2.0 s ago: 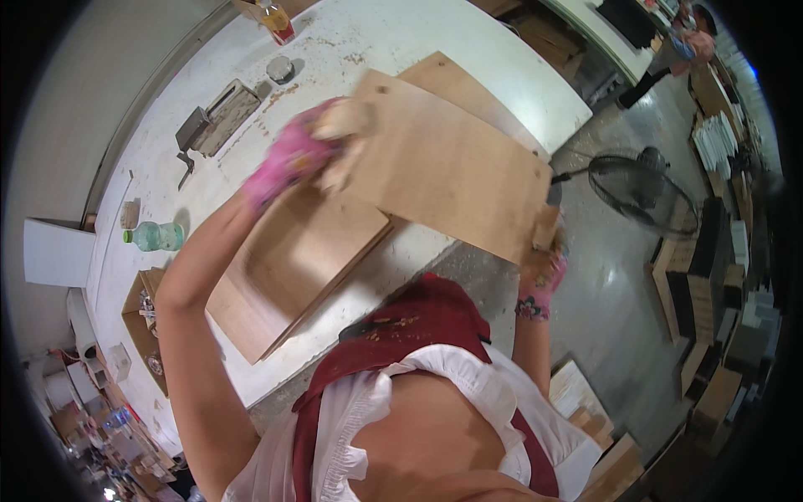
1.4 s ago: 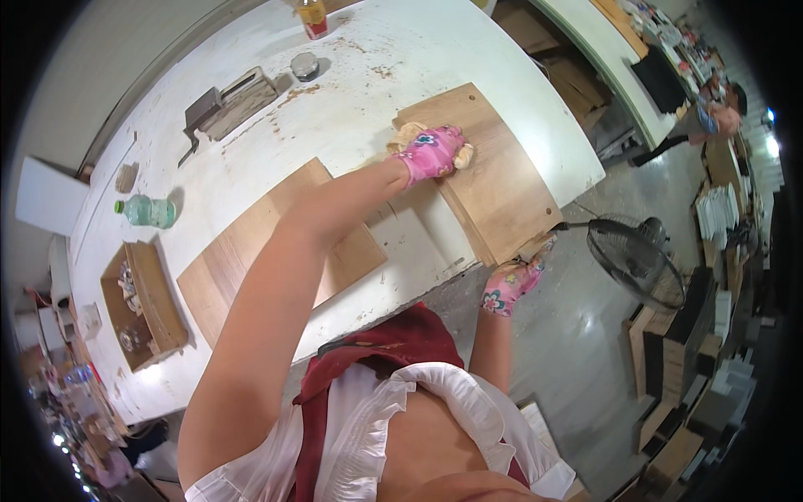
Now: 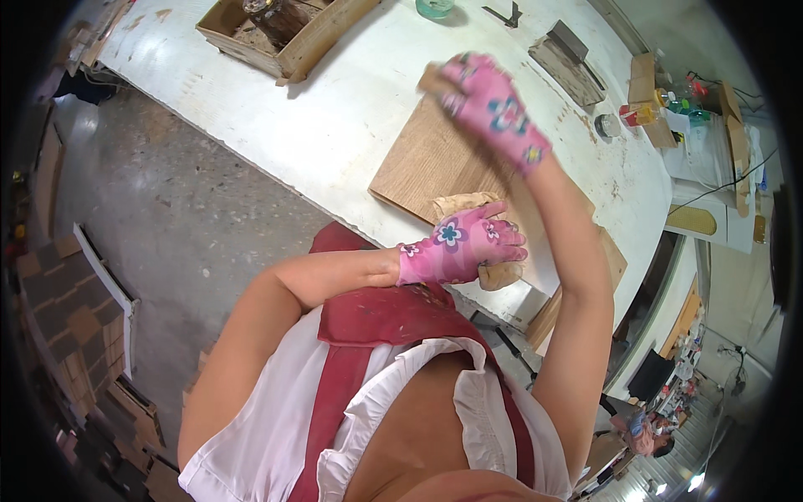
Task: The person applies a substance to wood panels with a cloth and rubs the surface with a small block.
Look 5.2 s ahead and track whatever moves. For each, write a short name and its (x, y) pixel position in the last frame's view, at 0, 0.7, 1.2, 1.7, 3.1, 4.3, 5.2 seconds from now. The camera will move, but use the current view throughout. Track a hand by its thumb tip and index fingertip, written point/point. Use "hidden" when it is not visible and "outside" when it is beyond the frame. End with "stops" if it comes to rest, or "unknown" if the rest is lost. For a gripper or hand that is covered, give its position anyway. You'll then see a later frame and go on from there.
stained beige cloth: (483, 232) (492, 234) (481, 246) (482, 248) (496, 121) (470, 238) (417, 172)
small sanding block: (435, 82) (370, 187) (420, 74) (604, 218) (426, 217) (563, 183) (559, 155)
left hand: (483, 259)/(522, 255) (478, 271)/(504, 264) (473, 255)/(515, 246) (488, 260)/(513, 247) (479, 135)/(513, 114) (442, 242)/(495, 268) (396, 183)/(429, 144)
right hand: (441, 92)/(437, 77) (388, 205)/(376, 174) (429, 88)/(436, 88) (601, 219)/(605, 211) (422, 245)/(422, 220) (556, 200)/(570, 177) (561, 164)/(570, 146)

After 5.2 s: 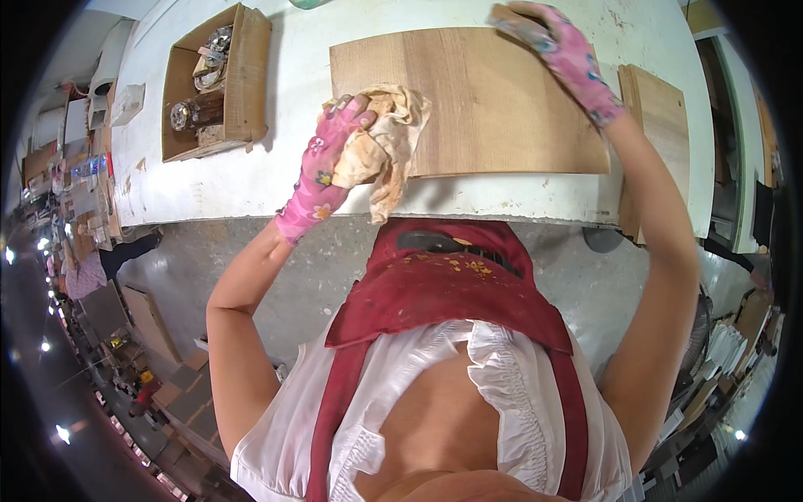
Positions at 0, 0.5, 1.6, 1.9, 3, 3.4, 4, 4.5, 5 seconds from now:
stained beige cloth: (385, 141) (378, 38) (601, 168) (580, 86) (327, 107) (298, 62) (296, 59) (267, 78) (323, 130)
small sanding block: (512, 21) (444, 11) (498, 157) (478, 160) (580, 74) (577, 71) (578, 65) (657, 67) (599, 88)
wood panel: (474, 103) (474, 103) (474, 103) (474, 103) (443, 96) (442, 91) (442, 88) (461, 68) (456, 100)
left hand: (378, 161)/(372, 111) (357, 59)/(353, 25) (587, 156)/(618, 152) (565, 103)/(595, 87) (310, 135)/(305, 123) (279, 77)/(285, 68) (280, 64)/(288, 58) (271, 103)/(247, 95) (315, 150)/(314, 123)
right hand: (519, 29)/(517, 5) (451, 10)/outside (491, 184)/(484, 139) (490, 186)/(475, 141) (586, 96)/(595, 72) (580, 93)/(597, 62) (575, 92)/(599, 66) (683, 83)/(658, 48) (621, 104)/(615, 80)

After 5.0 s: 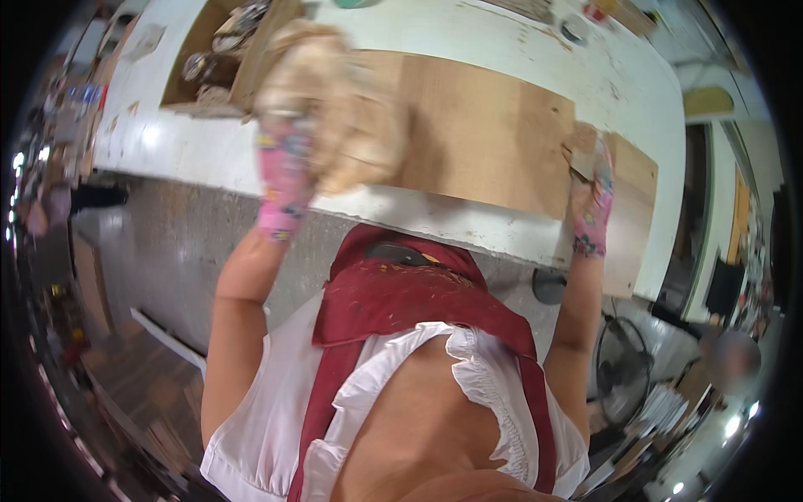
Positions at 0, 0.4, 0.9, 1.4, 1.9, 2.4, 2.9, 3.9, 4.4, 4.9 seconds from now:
stained beige cloth: (339, 113) (486, 180) (488, 196) (471, 192) (480, 181) (474, 179) (472, 179) (462, 178) (451, 65) (435, 54)
small sanding block: (582, 147) (465, 98) (327, 111) (341, 54) (607, 142) (573, 119) (570, 149) (556, 261) (510, 216) (312, 152)
left hand: (326, 128)/(331, 104) (459, 207)/(492, 176) (463, 204)/(500, 177) (449, 205)/(488, 178) (444, 204)/(477, 179) (433, 193)/(470, 175) (438, 195)/(473, 176) (424, 185)/(452, 153) (446, 85)/(462, 55) (413, 71)/(429, 41)
right hand: (598, 165)/(598, 143) (481, 118)/(476, 77) (337, 121)/(321, 111) (350, 62)/(354, 51) (599, 136)/(598, 127) (570, 134)/(580, 115) (569, 167)/(578, 145) (557, 284)/(568, 257) (509, 244)/(510, 219) (331, 167)/(338, 163)

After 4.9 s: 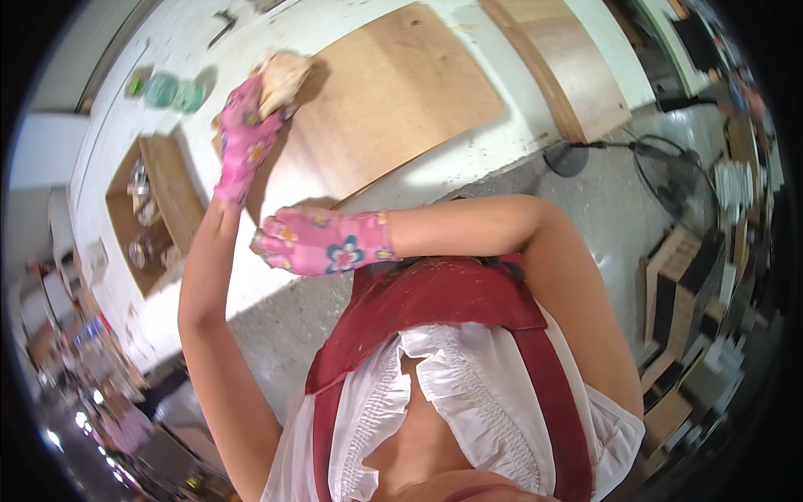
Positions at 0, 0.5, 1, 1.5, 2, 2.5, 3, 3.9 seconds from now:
stained beige cloth: (281, 80) (307, 73) (432, 117) (430, 180) (444, 150) (401, 184) (294, 66) (419, 46)
small sanding block: (261, 243) (590, 110) (351, 24) (348, 21) (363, 11) (354, 16) (356, 181) (362, 189)
left hand: (279, 109)/(267, 77) (285, 118)/(286, 78) (408, 141)/(439, 113) (377, 203)/(430, 178) (412, 139)/(440, 108) (369, 177)/(395, 134) (271, 94)/(268, 71) (368, 81)/(375, 33)
right hand: (284, 241)/(287, 232) (575, 128)/(580, 96) (357, 38)/(342, 23) (363, 51)/(334, 28) (371, 24)/(356, 10) (374, 39)/(353, 13) (374, 181)/(346, 155) (386, 198)/(348, 174)

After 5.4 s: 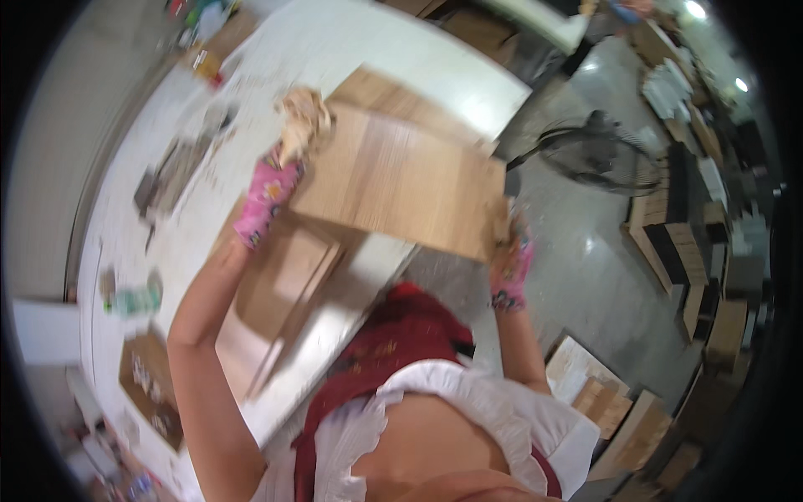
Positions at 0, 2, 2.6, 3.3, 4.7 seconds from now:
stained beige cloth: (301, 122) (261, 283) (277, 309) (279, 297) (199, 280)
small sanding block: (499, 221) (234, 396) (173, 321) (231, 220) (313, 287)
wood panel: (399, 179) (383, 127) stops
left hand: (293, 169)/(290, 148) (265, 332)/(258, 305) (297, 330)/(278, 304) (291, 338)/(277, 306) (210, 302)/(196, 291)
right hand: (511, 225)/(506, 210) (245, 390)/(226, 387) (175, 328)/(168, 315) (229, 231)/(228, 221) (332, 297)/(307, 289)

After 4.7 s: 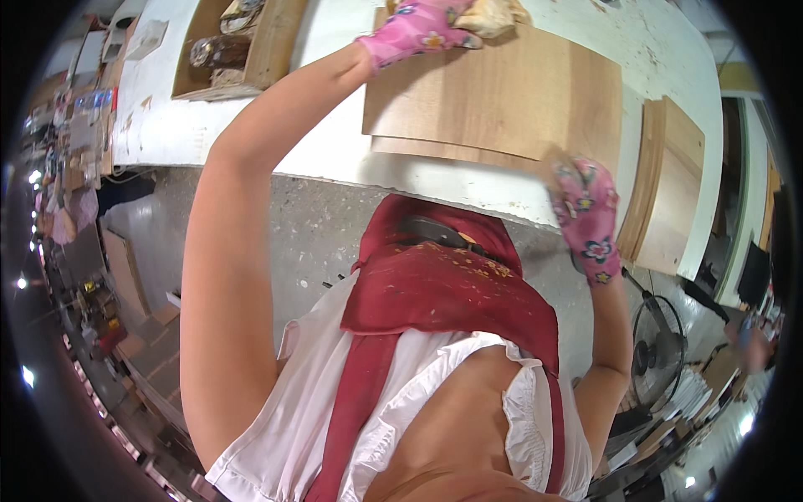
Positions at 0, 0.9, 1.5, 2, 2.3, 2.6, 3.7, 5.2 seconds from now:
stained beige cloth: (489, 16) (473, 10) (600, 179) (399, 99) (426, 17) outside (451, 10) outside
small sanding block: (557, 168) (647, 217) (576, 31) (581, 39) (572, 34) (563, 40) (511, 130) (675, 128)
wood panel: (496, 90) (496, 90) (496, 90) (496, 90) (496, 90) (496, 90) (496, 90) (521, 60)
left hand: (468, 37)/(467, 14) (432, 33)/(449, 5) (559, 184)/(593, 196) (373, 124)/(378, 71) (383, 35)/(391, 3) (371, 3)/outside (419, 26)/outside (295, 23)/(308, 9)
right hand: (553, 193)/(554, 163) (648, 225)/(658, 208) (587, 46)/(578, 18) (590, 42)/(586, 24) (581, 39)/(579, 19) (570, 63)/(573, 36) (506, 149)/(514, 99) (684, 131)/(674, 102)

